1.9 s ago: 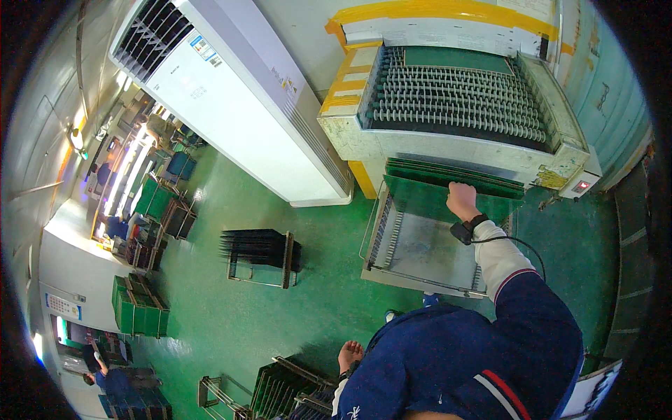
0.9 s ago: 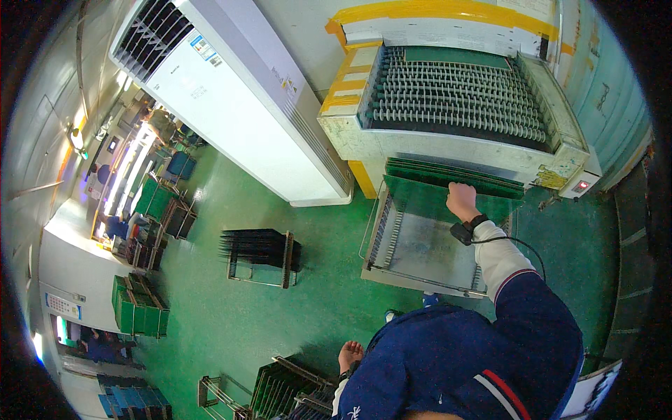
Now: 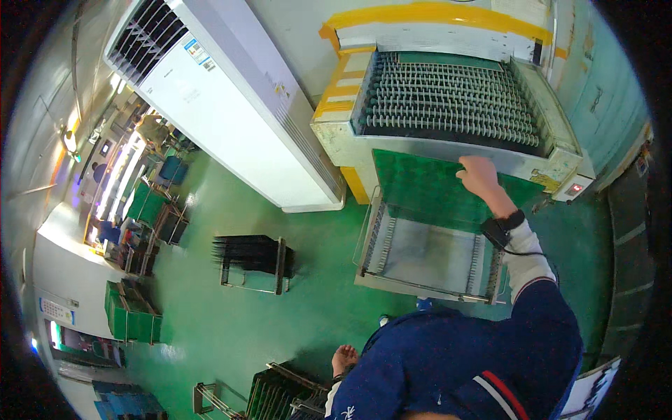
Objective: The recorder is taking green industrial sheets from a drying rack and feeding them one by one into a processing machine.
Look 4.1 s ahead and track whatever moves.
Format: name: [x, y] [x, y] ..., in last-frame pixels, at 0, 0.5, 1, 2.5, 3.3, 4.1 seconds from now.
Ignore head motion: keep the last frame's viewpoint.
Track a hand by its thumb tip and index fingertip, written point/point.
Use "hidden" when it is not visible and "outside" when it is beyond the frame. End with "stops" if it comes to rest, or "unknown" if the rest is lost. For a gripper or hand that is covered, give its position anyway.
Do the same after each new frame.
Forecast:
green sheet: [446, 192] [457, 105] [464, 102] [440, 88] stops
left hand: [343, 345]/[343, 349] [344, 336]/[348, 335] [346, 341]/[348, 341] [344, 341]/[345, 343] [342, 345]/[344, 348] [340, 348]/[342, 349]
right hand: [462, 174]/[467, 167] [515, 134]/[513, 130] [490, 132]/[488, 132] [452, 193]/[452, 185] [450, 194]/[454, 191] [449, 195]/[453, 193]

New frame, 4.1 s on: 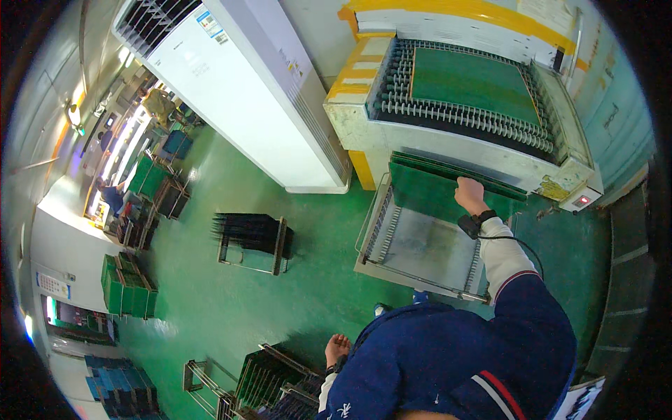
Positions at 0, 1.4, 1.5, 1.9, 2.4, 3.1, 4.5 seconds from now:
green sheet: [449, 195] [455, 189] [457, 182] [468, 131] [486, 137] [483, 134] [476, 116]
left hand: [334, 335]/[337, 337] [340, 334]/[340, 338] [340, 333]/[341, 336] [342, 319]/[346, 320] [346, 310]/[349, 309] [347, 318]/[349, 321] [345, 286]/[347, 286]
right hand: [458, 190]/[462, 188] [466, 178]/[471, 174] [471, 168]/[476, 163] [527, 155]/[527, 150] [509, 183]/[511, 186] [489, 184]/[483, 190] [490, 162]/[487, 168]

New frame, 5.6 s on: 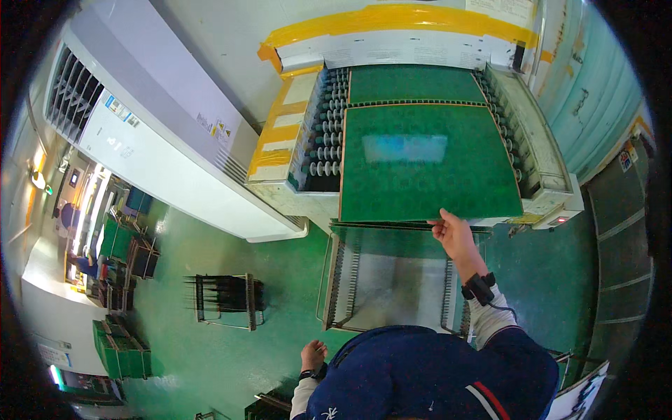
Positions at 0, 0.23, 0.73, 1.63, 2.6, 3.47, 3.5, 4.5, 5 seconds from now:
green sheet: [425, 161] [424, 158] [426, 155] [426, 149] [409, 140] stops
left hand: [316, 343]/[318, 341] [320, 345]/[319, 342] [317, 344]/[319, 342] [314, 343]/[318, 342] [322, 351]/[319, 345] [317, 348]/[320, 346] [317, 348]/[320, 346] [317, 346]/[319, 345] [328, 332]/[333, 328]
right hand: [445, 210]/[441, 216] [444, 208]/[440, 214] [444, 203]/[441, 210] [442, 196]/[434, 207] [417, 236]/[417, 229] [417, 265]/[413, 252] [416, 266]/[412, 253] [402, 245]/[402, 236] [415, 242]/[421, 233]

